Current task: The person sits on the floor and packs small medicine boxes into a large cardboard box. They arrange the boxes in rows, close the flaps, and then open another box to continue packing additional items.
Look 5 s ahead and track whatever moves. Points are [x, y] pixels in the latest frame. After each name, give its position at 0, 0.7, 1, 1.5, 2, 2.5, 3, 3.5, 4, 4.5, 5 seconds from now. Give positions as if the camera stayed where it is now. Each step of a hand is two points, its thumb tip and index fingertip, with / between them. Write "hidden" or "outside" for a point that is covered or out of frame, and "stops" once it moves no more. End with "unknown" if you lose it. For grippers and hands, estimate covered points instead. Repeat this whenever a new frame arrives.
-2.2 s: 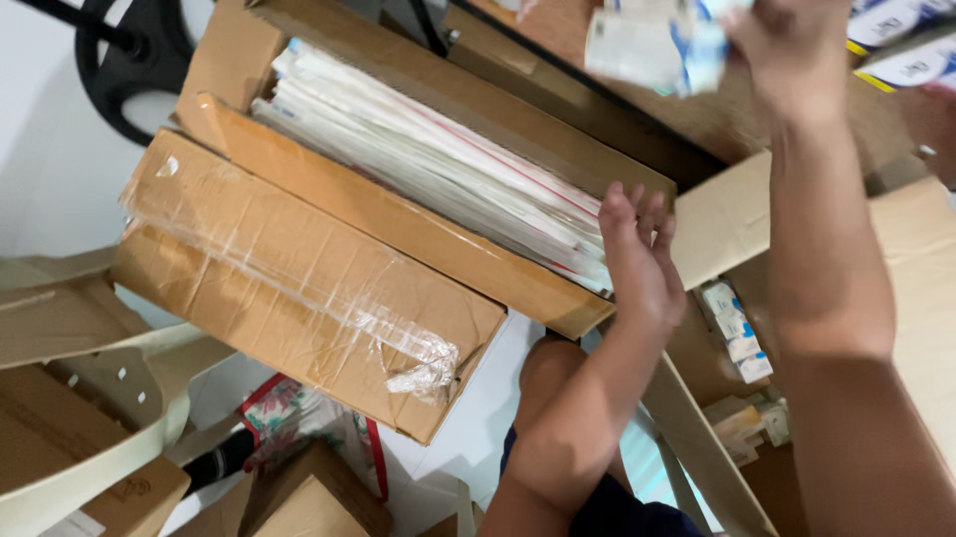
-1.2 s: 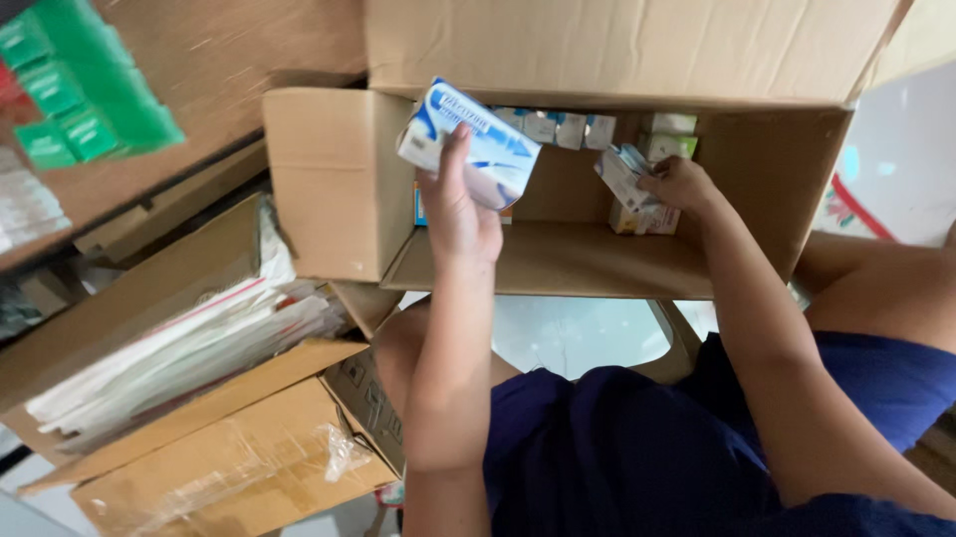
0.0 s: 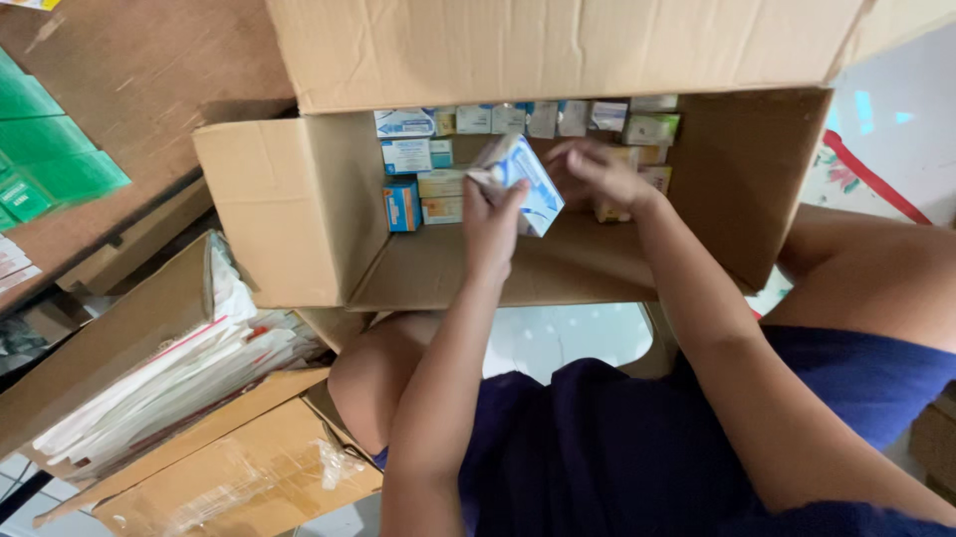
blue and white Meclizine box: [517, 182] [595, 136] [595, 140] [591, 175] [605, 148] [602, 133] [597, 140] [604, 133] [608, 140] stops
left hand: [521, 182]/[495, 160] [557, 201]/[512, 167] [546, 196]/[510, 163] [542, 199]/[508, 166] [540, 195]/[506, 164] [537, 198]/[503, 167] [543, 201]/[509, 170] [538, 200]/[505, 168] [513, 176]/[480, 145] [370, 256]/[345, 218] [120, 378]/[87, 371]
right hand: [573, 159]/[561, 147] [602, 169]/[611, 122] [613, 161]/[608, 119] [615, 202]/[606, 197] [622, 175]/[612, 156] [616, 157]/[615, 111] [602, 151]/[602, 130] [617, 170]/[617, 133] [577, 177]/[581, 142] [453, 261]/[438, 237] [387, 290]/[359, 265]

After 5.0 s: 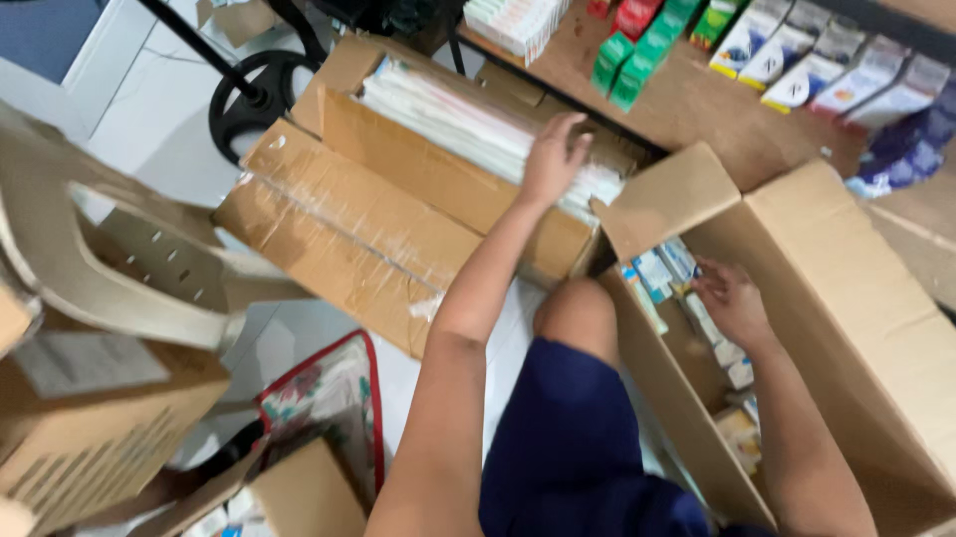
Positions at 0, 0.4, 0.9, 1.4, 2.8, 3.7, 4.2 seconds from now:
long cardboard box of white papers: [471, 149] [465, 134] [455, 135] [462, 136] [492, 152] stops
left hand: [590, 136]/[583, 116] [536, 108]/[526, 112] [527, 111]/[519, 125] [523, 118]/[517, 105] [752, 315]/[713, 310] [775, 325]/[769, 338] [741, 318]/[688, 287]
right hand: [695, 283]/[699, 259] [631, 141]/[631, 121] unknown

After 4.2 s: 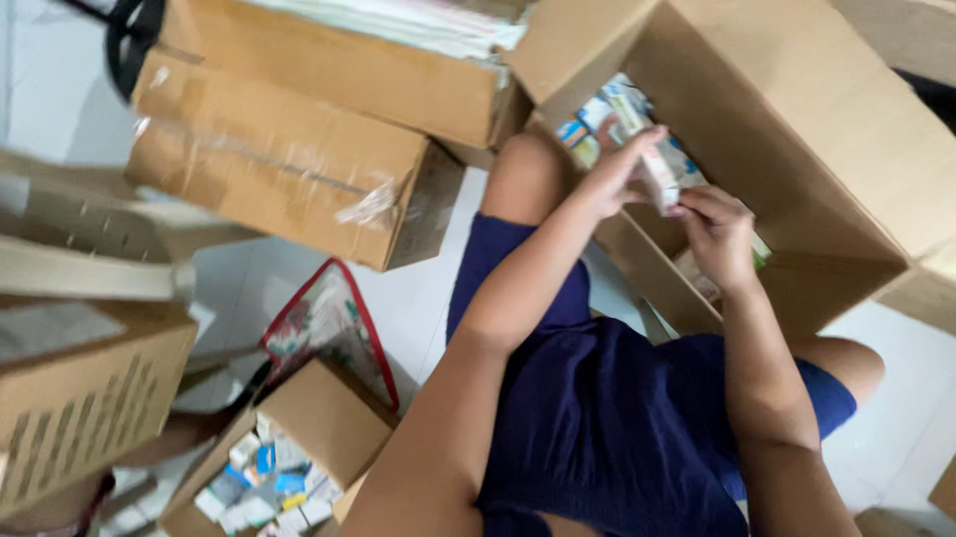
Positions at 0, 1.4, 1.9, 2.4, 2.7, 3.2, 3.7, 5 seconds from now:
single flat white and orange medicine box: [642, 149] [636, 163] [650, 163] [652, 167] [644, 146] [699, 182] [608, 187] hidden
left hand: [657, 139]/[613, 125] [644, 138]/[628, 126] [662, 147]/[658, 151] [659, 152]/[637, 136] [655, 123]/[635, 121] [636, 36]/[618, 11] [655, 7]/outside outside
right hand: [682, 212]/[683, 202] [658, 208]/[668, 195] [666, 210]/[668, 195] [667, 227]/[670, 204] [668, 214]/[691, 187] [720, 199]/[741, 192] [618, 199]/[623, 190] outside

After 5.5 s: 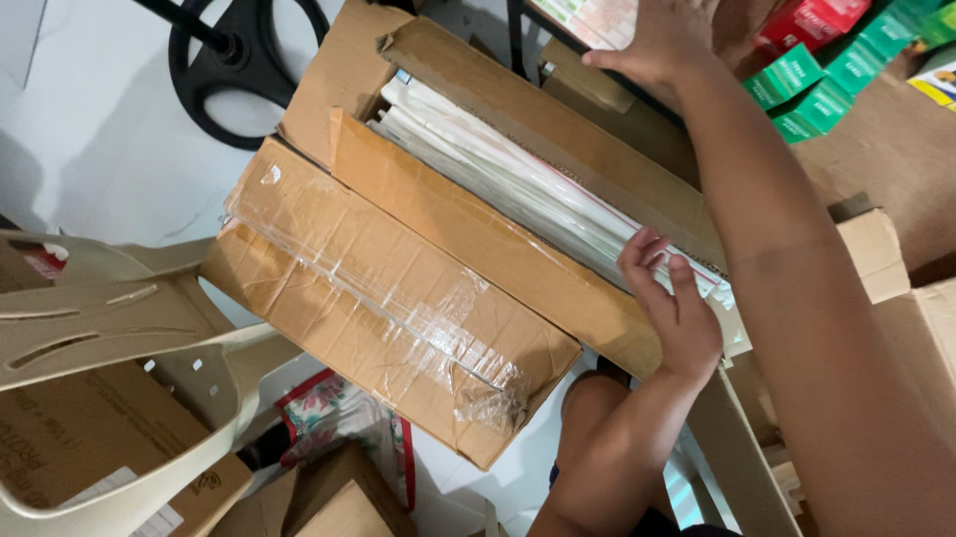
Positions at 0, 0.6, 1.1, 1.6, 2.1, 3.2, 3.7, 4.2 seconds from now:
stack of orange and white ascorbic acid boxes: [608, 25] [591, 16] [638, 21] [679, 28] [917, 375] [762, 402] [743, 396] [739, 389]
left hand: [677, 255]/[649, 229] [695, 262]/[679, 235] [679, 255]/[671, 230] [686, 252]/[674, 225] [716, 292]/[699, 243] outside/[935, 276] outside/[941, 286] outside/[951, 295]

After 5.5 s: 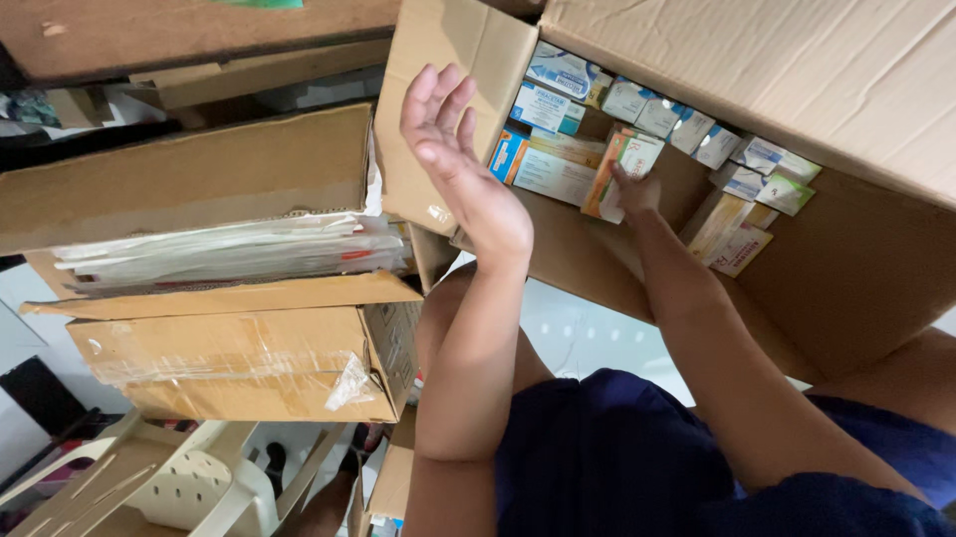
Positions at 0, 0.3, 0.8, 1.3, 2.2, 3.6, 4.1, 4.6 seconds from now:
stack of orange and white ascorbic acid boxes: [623, 173] [623, 179] [599, 180] [581, 178] [590, 173] [556, 197] stops
left hand: [420, 155]/[434, 83] [400, 168]/[418, 93] unknown
right hand: [614, 162]/[630, 165] [614, 166]/[648, 170] [581, 180]/[595, 154] [547, 187]/[554, 150] [626, 168]/[646, 129] [112, 60]/[51, 31] outside outside

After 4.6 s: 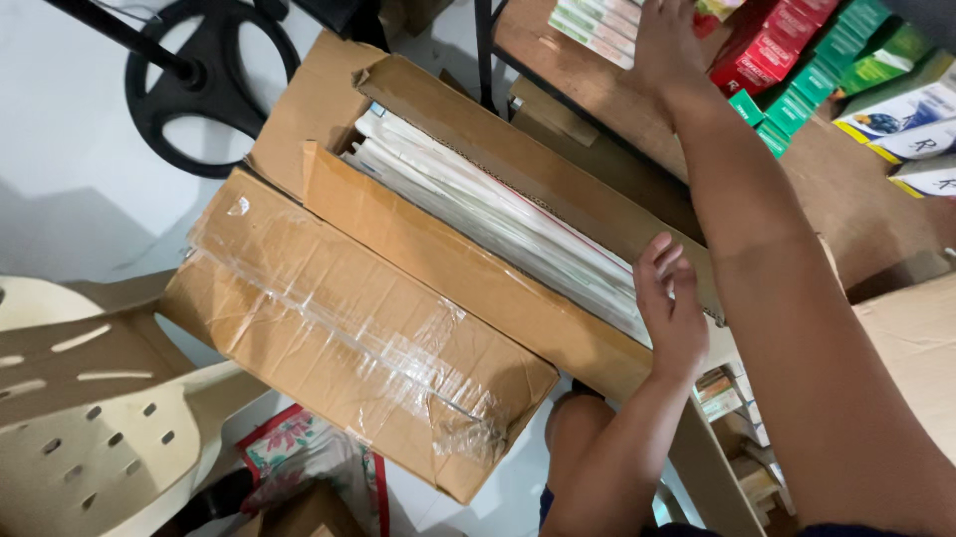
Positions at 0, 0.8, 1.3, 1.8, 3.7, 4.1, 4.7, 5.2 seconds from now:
long cardboard box of white papers: [493, 216] [493, 216] [482, 206] [455, 192] [455, 185] [460, 189] [549, 238] [549, 238]
fanned stack of ascorbic acid boxes: [600, 25] [647, 252] [577, 175] [580, 199] [583, 200] [584, 194] [543, 164] [748, 304]
stack of orange and white ascorbic acid boxes: hidden [635, 5] [635, 5] [635, 5] hidden [645, 38] [941, 533] [809, 488]
left hand: [680, 263]/[665, 238] [654, 256]/[623, 231] [574, 187]/[579, 164] [578, 218]/[591, 188] [586, 216]/[600, 190] [589, 212]/[600, 185] [537, 188]/[554, 160] [764, 301]/[775, 294]
right hand: [631, 61]/[659, 1] [732, 297]/[711, 229] [734, 139]/[739, 86] outside outside [705, 27]/[720, 13] outside [795, 509]/[788, 489]

